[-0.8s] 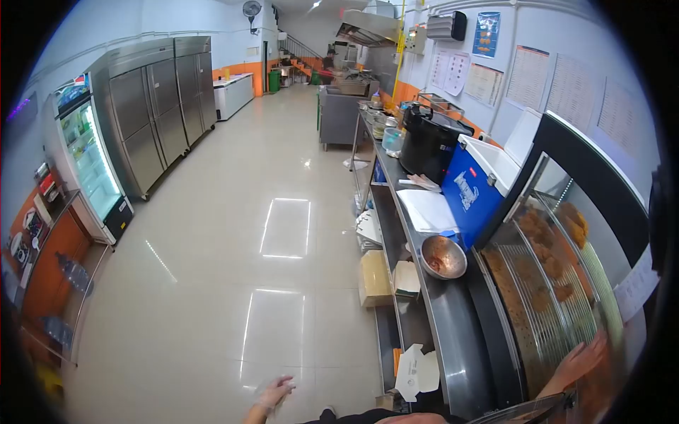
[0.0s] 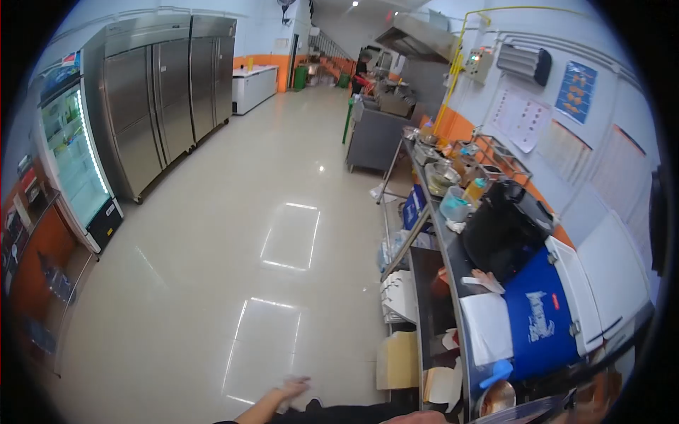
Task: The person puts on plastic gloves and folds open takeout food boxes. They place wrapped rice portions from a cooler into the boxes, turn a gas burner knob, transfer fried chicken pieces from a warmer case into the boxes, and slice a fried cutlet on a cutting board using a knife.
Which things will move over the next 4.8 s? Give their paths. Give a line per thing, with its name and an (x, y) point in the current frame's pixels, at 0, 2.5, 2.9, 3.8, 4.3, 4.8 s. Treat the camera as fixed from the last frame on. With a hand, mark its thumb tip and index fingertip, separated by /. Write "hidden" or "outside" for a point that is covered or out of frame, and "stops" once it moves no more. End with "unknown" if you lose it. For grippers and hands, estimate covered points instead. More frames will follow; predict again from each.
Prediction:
left hand: (294, 378)/(296, 370) (278, 108)/(276, 111) (318, 89)/(319, 90) (370, 89)/(370, 90) stops
right hand: (603, 377)/(614, 372) (340, 71)/(340, 70) (347, 73)/(348, 72) (359, 85)/(359, 85) (372, 88)/(373, 88) (372, 88)/(372, 88)

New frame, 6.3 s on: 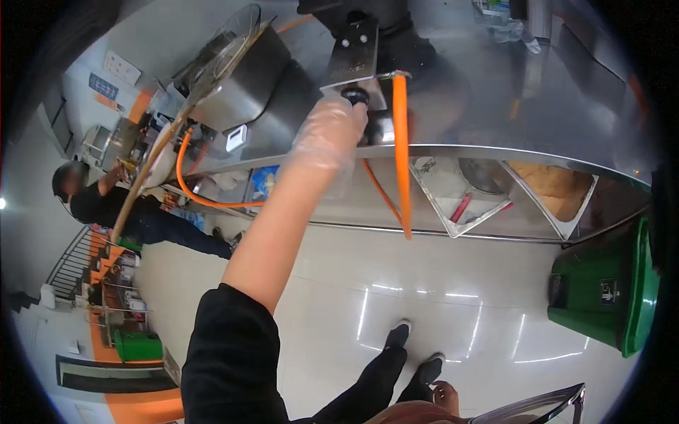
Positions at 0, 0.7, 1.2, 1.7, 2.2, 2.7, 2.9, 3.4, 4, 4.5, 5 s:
black gas burner knob: (353, 100) (342, 108) (348, 105) (346, 106) (361, 108) (356, 105) hidden hidden hidden hidden hidden
left hand: (363, 116)/(344, 107) (343, 93)/(358, 113) (338, 98)/(362, 107) (337, 94)/(371, 112) (343, 104)/(363, 116) (477, 414)/(482, 404) (500, 382)/(507, 371) (591, 368)/(588, 361) unknown
right hand: (435, 388)/(433, 384) (472, 388)/(470, 383) (462, 387)/(460, 382) (456, 397)/(455, 393) (470, 415)/(470, 410) (488, 418)/(490, 412) outside unknown

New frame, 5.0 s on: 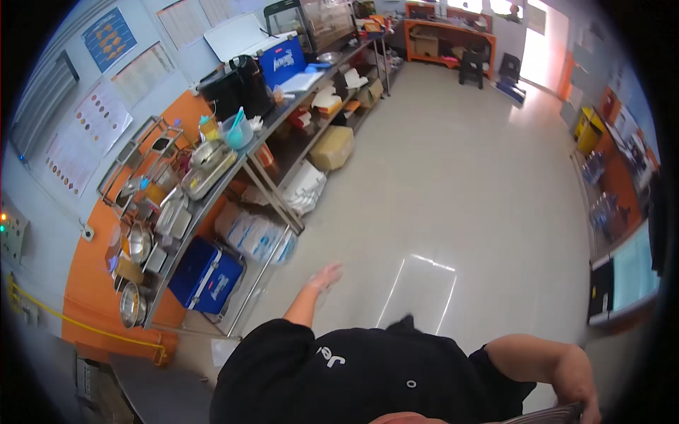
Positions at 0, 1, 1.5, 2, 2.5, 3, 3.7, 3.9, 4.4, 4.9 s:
left hand: (340, 270)/(342, 263) (392, 88)/(393, 88) (368, 87)/(370, 90) (379, 37)/(378, 40) (368, 21)/(362, 25) (370, 19)/(364, 23) unknown

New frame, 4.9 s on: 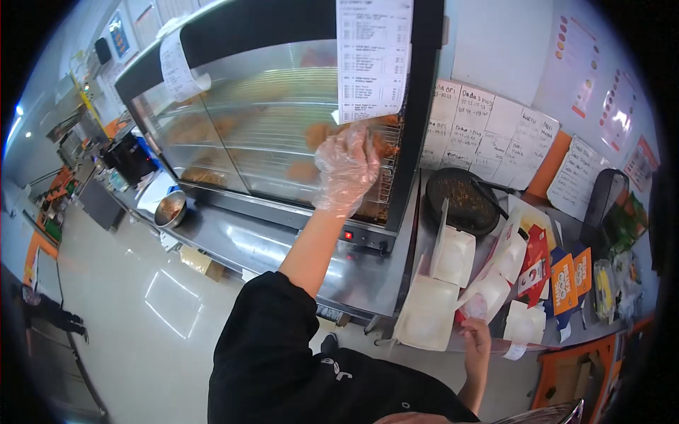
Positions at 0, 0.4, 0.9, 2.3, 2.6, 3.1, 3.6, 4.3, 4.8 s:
sliding glass warmer door: (302, 132) (229, 126) (208, 136) stops
fried chicken piece: (382, 146) (382, 146) (364, 139) (484, 289) stops
fried chicken piece: (357, 127) (357, 127) (357, 127) (357, 127) (357, 127) (343, 123) (350, 161) (521, 250) (516, 239)
left hand: (366, 146)/(357, 122) (301, 134)/(286, 112) (377, 145)/(384, 132) (475, 215)/(472, 206) (332, 129)/(322, 109) (364, 141)/(362, 117) (348, 157)/(366, 136) (529, 248)/(530, 246) (517, 242)/(515, 237)
right hand: (465, 331)/(464, 324) (477, 332)/(475, 328) (506, 368)/(505, 363) (501, 385)/(502, 378) (494, 371)/(494, 363) (479, 360)/(479, 352) (480, 371)/(480, 361) (495, 388)/(495, 378) (494, 416)/(495, 409)

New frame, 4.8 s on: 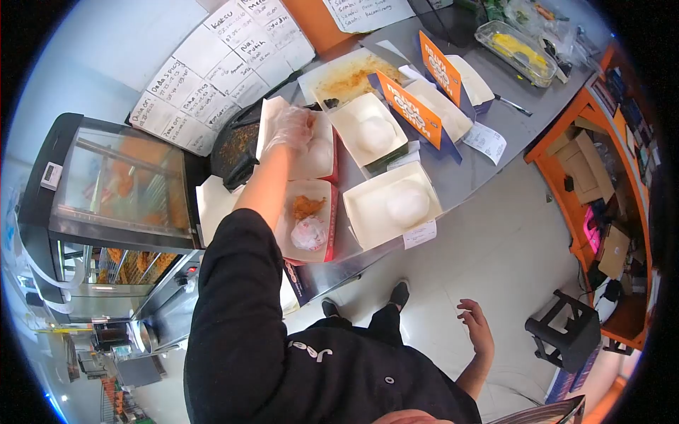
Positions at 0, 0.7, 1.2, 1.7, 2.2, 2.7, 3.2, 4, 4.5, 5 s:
sliding glass warmer door: (95, 302) (95, 302) (95, 302) (95, 302) (95, 302) (95, 302) (95, 302) (95, 302) (95, 302) (98, 279)
fried chicken piece: (308, 120) (305, 134) stops
fried chicken piece: (115, 249) (115, 249) (115, 249) (115, 249) (114, 249) (111, 291) (221, 206) (239, 203) (246, 209) (246, 209)
left hand: (309, 122)/(306, 119) (307, 192)/(311, 178) unknown
right hand: (464, 311)/(461, 299) (448, 304)/(444, 292) unknown

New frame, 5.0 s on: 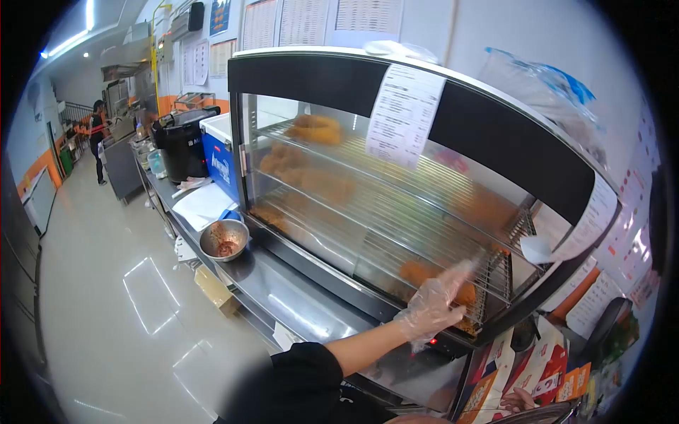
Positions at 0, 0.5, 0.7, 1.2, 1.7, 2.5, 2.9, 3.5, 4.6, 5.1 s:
sliding glass warmer door: (424, 228) (465, 259) stops
sliding glass warmer door: (302, 175) (303, 188) (411, 204) (404, 211) (391, 209) (326, 183) (326, 183) (326, 183) (326, 183) hidden
breaded fried cutlet: (315, 123) (315, 123) (315, 123) (324, 125) (222, 152) (307, 303) (460, 341) (508, 349) (477, 385) (525, 374)
long printed order receipt: (584, 225) (584, 225) (584, 225) (584, 225) (584, 225) (576, 406) hidden outside outside outside
left hand: (462, 302)/(468, 261) (253, 163)/(239, 147) (261, 161)/(256, 152) (311, 122)/(314, 117) (220, 145)/(222, 133) (300, 311)/(303, 287) (459, 356)/(461, 334) (507, 357)/(504, 339) (461, 402)/(472, 388) (518, 385)/(520, 369)
right hand: (511, 410)/(515, 390) (477, 350)/(483, 335) (433, 295)/(440, 284) (308, 225)/(325, 199) (313, 216)/(327, 192) unknown

